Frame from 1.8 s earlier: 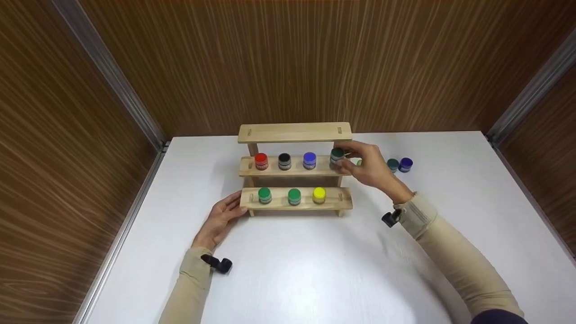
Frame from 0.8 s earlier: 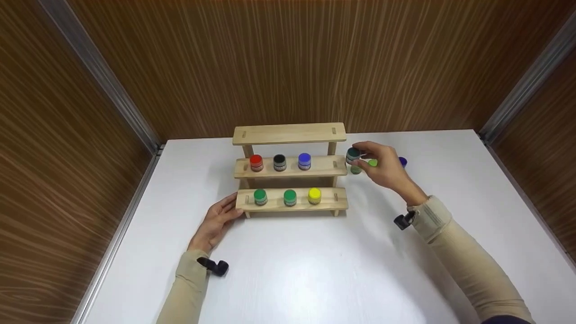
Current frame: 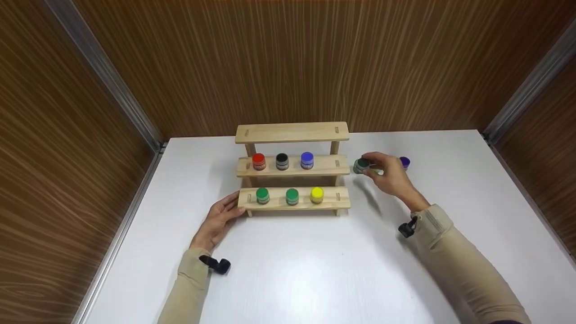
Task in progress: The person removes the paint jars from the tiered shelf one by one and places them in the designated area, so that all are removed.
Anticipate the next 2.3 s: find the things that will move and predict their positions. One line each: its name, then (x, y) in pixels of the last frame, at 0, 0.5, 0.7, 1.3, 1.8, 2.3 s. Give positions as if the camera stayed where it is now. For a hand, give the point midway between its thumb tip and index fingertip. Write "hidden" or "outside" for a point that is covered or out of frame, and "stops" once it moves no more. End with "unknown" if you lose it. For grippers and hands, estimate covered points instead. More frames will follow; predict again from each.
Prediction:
dark green paint jar: (362, 166) (363, 174) (362, 177) stops
right hand: (368, 163) (369, 171) (368, 174) (367, 175) (362, 155) (341, 151)

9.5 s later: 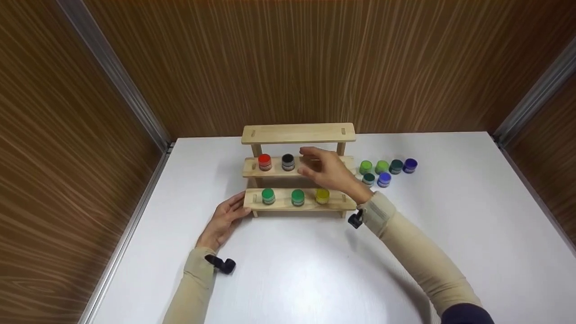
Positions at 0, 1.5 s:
black paint jar: (288, 162) (304, 163)

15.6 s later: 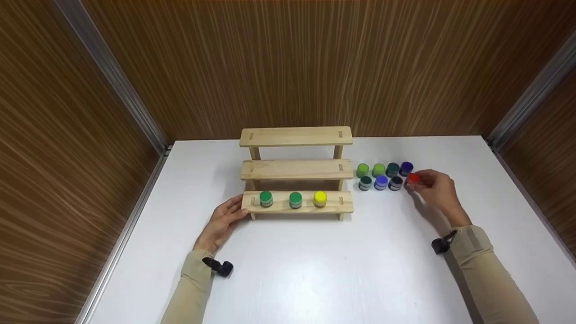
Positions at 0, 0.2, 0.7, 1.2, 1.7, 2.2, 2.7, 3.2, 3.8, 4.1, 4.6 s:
right hand: (417, 179) (417, 179) (415, 180) (416, 180) (416, 180) (417, 170) (392, 170) (365, 178) (340, 188) (331, 192) (327, 195)

